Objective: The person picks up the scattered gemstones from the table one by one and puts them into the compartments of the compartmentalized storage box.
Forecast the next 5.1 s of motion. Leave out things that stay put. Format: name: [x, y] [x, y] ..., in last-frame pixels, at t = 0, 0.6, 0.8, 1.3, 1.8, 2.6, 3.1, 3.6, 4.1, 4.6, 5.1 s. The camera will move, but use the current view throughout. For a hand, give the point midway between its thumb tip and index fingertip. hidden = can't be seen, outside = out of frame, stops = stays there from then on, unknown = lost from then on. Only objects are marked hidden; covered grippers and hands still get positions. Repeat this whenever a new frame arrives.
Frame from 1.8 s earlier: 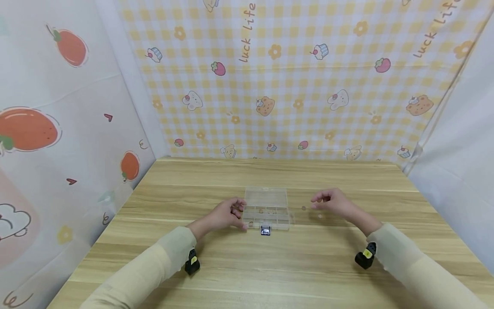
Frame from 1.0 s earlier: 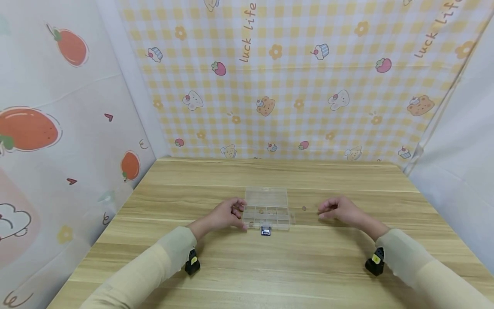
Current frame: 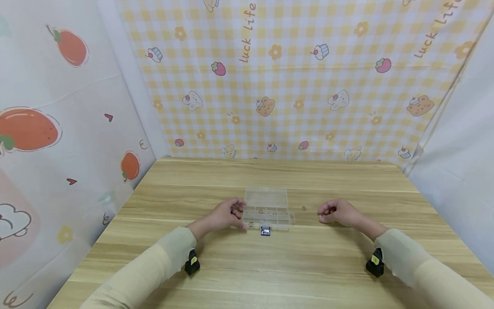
small clear gemstone: [319, 216] [319, 217] [319, 216] [319, 217] [319, 216] [305, 210] [296, 209] [284, 209] [277, 211] [271, 213] [270, 214]
right hand: [317, 218] [317, 219] [317, 218] [317, 218] [317, 216] [304, 211] [295, 210] [283, 210] [275, 212] [270, 215] [268, 218]

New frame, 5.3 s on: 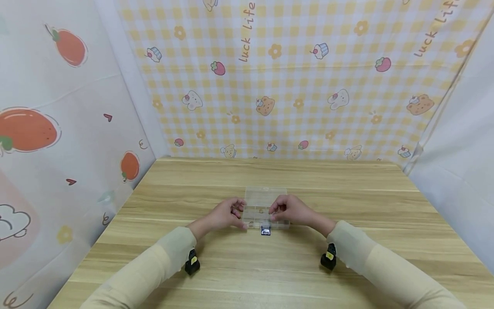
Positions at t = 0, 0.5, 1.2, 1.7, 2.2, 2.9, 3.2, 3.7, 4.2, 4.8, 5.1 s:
right hand: [268, 218] [267, 219] [268, 218] [278, 209] [294, 200] [302, 203] [302, 206] stops

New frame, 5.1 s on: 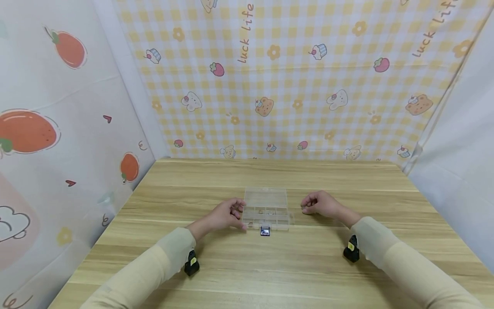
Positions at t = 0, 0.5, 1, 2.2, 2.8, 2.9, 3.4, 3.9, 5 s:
small amber gemstone: [303, 208] [303, 208] [301, 207] [290, 211] [285, 215] [284, 215] [282, 218] [282, 219] hidden
right hand: [300, 210] [301, 209] [300, 208] [287, 214] [283, 218] [282, 219] [281, 220] [281, 221] [289, 211]

